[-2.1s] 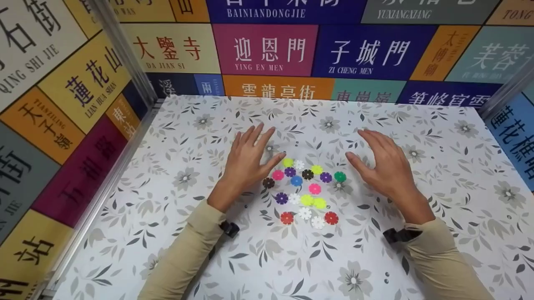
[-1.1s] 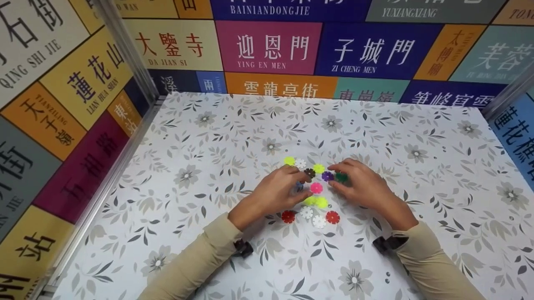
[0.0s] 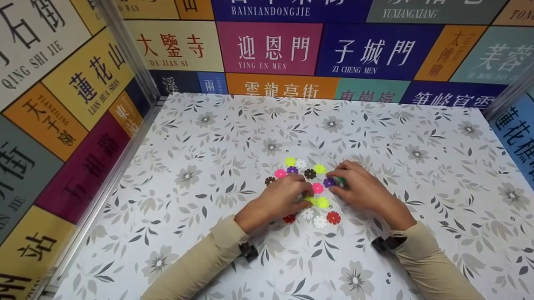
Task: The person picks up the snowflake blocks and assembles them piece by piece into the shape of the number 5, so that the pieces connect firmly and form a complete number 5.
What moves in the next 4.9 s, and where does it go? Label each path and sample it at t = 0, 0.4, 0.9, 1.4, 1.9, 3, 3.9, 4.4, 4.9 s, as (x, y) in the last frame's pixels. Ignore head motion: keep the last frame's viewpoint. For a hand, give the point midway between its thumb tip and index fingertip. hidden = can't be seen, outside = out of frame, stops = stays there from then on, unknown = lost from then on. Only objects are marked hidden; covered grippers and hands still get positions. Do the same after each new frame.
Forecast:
purple snowflake block: (330, 182) (329, 182) (329, 183) (331, 183) (330, 185) (323, 176) (328, 172) stops
yellow snowflake block: (311, 200) (311, 200) (313, 200) (312, 200) (316, 199) (310, 174) (319, 171) stops
left hand: (317, 197) (318, 198) (319, 198) (321, 198) (323, 196) (314, 169) (320, 169) (323, 173) (322, 168)
right hand: (333, 178) (334, 181) (334, 181) (334, 181) (334, 183) (329, 170) (335, 167) (335, 168) (336, 163)

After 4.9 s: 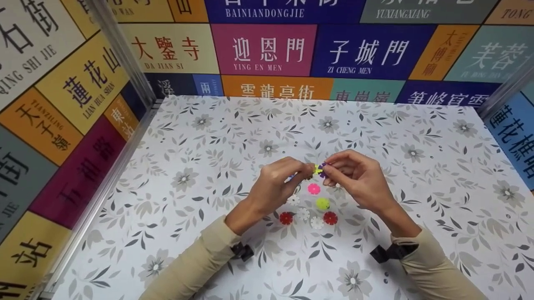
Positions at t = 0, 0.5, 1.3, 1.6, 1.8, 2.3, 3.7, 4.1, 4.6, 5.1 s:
purple snowflake block: hidden hidden hidden hidden hidden (279, 197) (295, 172) (299, 173) stops
left hand: (318, 169) (318, 166) (321, 190) (323, 195) (310, 194) (291, 196) (304, 170) (305, 169) (308, 170) (309, 174)
right hand: (332, 164) (330, 164) (335, 161) (334, 161) (335, 161) (336, 161) (333, 166) (331, 168) (327, 173) (326, 175)

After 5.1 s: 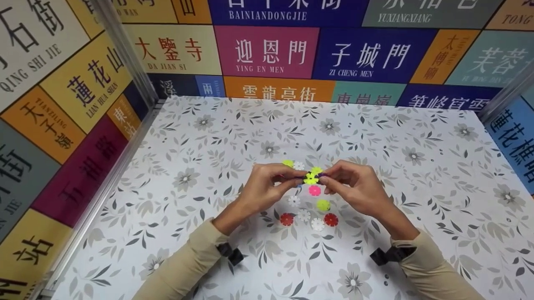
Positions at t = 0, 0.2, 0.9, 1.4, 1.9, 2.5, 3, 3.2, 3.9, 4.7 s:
purple snowflake block: (321, 178) (323, 176) (332, 177) (335, 175) (338, 174) stops
yellow snowflake block: (310, 179) (312, 177) (321, 179) (324, 175) (325, 174) (325, 174) (328, 172) (328, 172) (327, 173) (329, 176)
purple snowflake block: (301, 178) (303, 176) (310, 178) (312, 175) (314, 173) (315, 173) (317, 170) (317, 170) (317, 171) (317, 175)
yellow snowflake block: (323, 205) (323, 205) (323, 205) (323, 205) (325, 204) (324, 204) (318, 190) (310, 181) (304, 172) (308, 174)
left hand: (310, 175) (312, 173) (318, 174) (327, 198) (334, 201) (333, 202) (326, 187) (319, 179) (310, 169) (312, 172)

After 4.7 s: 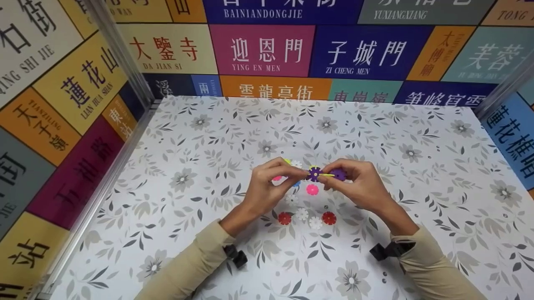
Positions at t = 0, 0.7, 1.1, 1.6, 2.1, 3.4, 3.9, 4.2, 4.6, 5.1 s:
purple snowflake block: (288, 173) (288, 173) (288, 173) (288, 173) (286, 170) (289, 173) (288, 172) (294, 165) (298, 165) (299, 169)
left hand: (309, 171) (311, 173) (312, 174) (303, 159) (296, 165) (294, 169) (295, 166) (298, 156) (301, 156) (303, 160)

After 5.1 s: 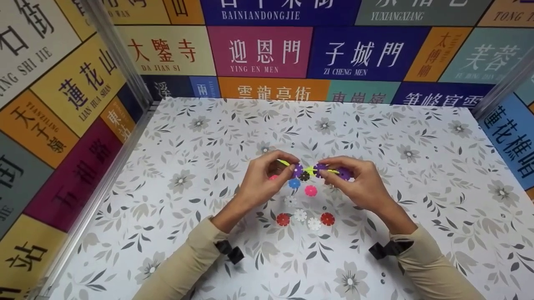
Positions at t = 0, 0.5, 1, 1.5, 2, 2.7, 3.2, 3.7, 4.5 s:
purple snowflake block: (344, 173) (344, 174) (343, 175) (347, 178) (347, 178) (331, 158) (332, 153) (331, 146) (292, 127)
yellow snowflake block: (332, 172) (332, 172) (333, 174) (335, 179) (336, 178) (321, 159) (323, 157) (321, 152) (292, 138)
purple snowflake block: (320, 170) (321, 171) (321, 172) (323, 176) (323, 175) (311, 160) (312, 159) (311, 156) (293, 148)
yellow snowflake block: (309, 170) (309, 170) (310, 171) (312, 177) (312, 176) (301, 164) (302, 164) (302, 163) (294, 158)
left hand: (301, 161) (301, 161) (304, 164) (308, 170) (310, 171) (300, 160) (301, 162) stops
right hand: (326, 167) (326, 166) (326, 168) (325, 176) (324, 173) (325, 164) (324, 172) (320, 171) (320, 176)

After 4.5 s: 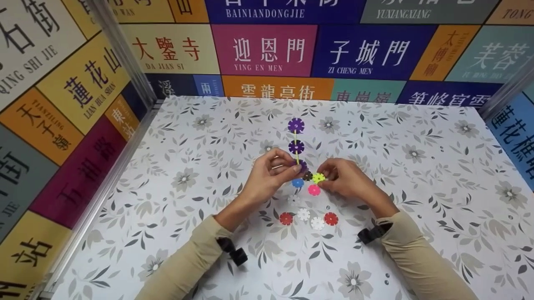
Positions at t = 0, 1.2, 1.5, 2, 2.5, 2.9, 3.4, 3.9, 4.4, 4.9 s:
purple snowflake block: (296, 126) (301, 122) (301, 121) (314, 126) (318, 126) (316, 124) (317, 122) (310, 113) (302, 111) (304, 112)
yellow snowflake block: (296, 137) (302, 133) (303, 132) (310, 135) (313, 135) (313, 134) (313, 132) (306, 125) (299, 122) (299, 123)
purple snowflake block: (296, 147) (302, 144) (303, 143) (306, 145) (309, 145) (308, 145) (309, 143) (301, 136) (295, 133) (295, 134)
yellow snowflake block: (298, 157) (302, 154) (303, 155) (304, 155) (304, 155) (305, 156) (306, 155) (299, 147) (294, 144) (293, 145)
purple snowflake block: (301, 167) (300, 164) (300, 165) (301, 166) (303, 166) (304, 167) (303, 166) (297, 157) (291, 153) (291, 154)
yellow snowflake block: (318, 178) (312, 167) (310, 167) (310, 168) (309, 169) (310, 169) (310, 168) (308, 160) (303, 156) (301, 157)
left hand: (301, 162) (303, 159) (303, 160) (304, 161) (304, 158) (305, 160) (305, 159) (300, 151) (296, 148) (295, 148)
right hand: (324, 176) (319, 165) (319, 166) (317, 169) (317, 169) (318, 170) (317, 169) (320, 160) (319, 158) (317, 177)

